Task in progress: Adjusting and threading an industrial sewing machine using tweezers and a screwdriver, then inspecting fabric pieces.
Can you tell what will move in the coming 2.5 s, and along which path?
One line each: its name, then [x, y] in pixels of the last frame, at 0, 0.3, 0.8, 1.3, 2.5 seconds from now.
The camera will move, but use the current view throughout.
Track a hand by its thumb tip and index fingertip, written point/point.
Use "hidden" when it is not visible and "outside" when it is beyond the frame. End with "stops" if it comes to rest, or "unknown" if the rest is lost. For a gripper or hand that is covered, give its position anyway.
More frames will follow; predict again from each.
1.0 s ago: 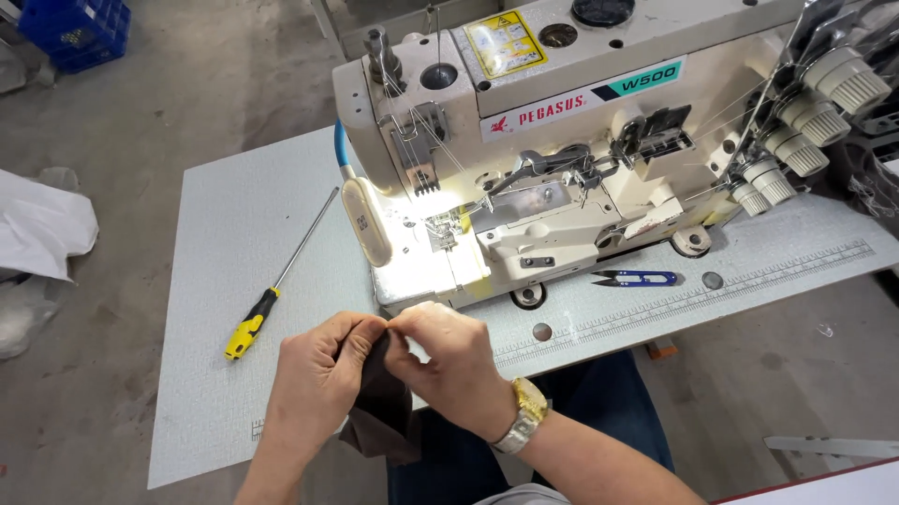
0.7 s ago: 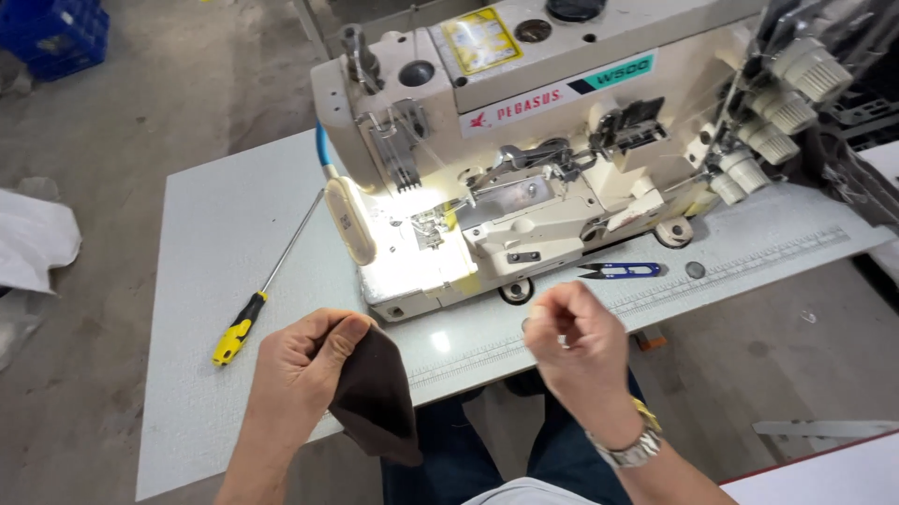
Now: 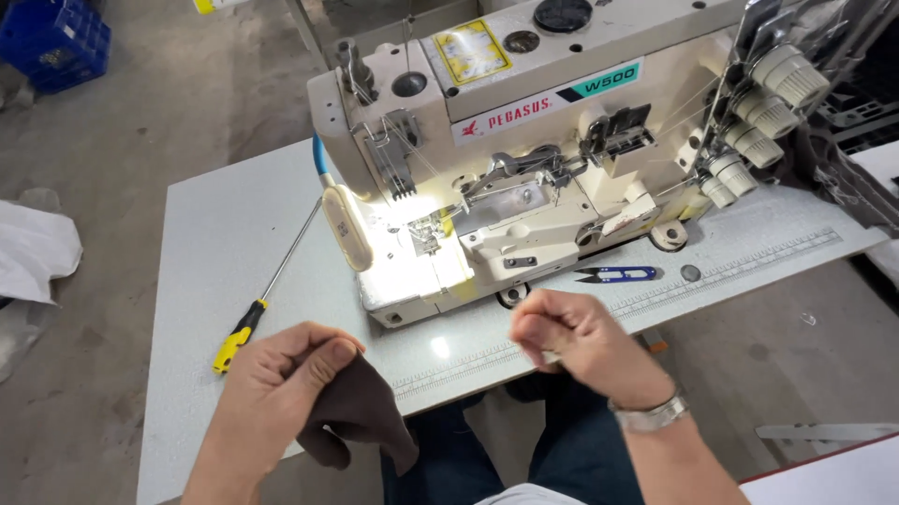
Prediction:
dark brown fabric piece: [358, 410] [388, 403] [426, 321] [419, 301] [419, 303]
left hand: [350, 342]/[362, 356] [370, 336]/[375, 348] [398, 234]/[394, 240] [397, 232]/[396, 219] [374, 215]/[363, 242]
right hand: [511, 339]/[502, 346] [418, 394]/[415, 394] [457, 294]/[461, 296] [463, 277]/[447, 265] [459, 269]/[447, 253]

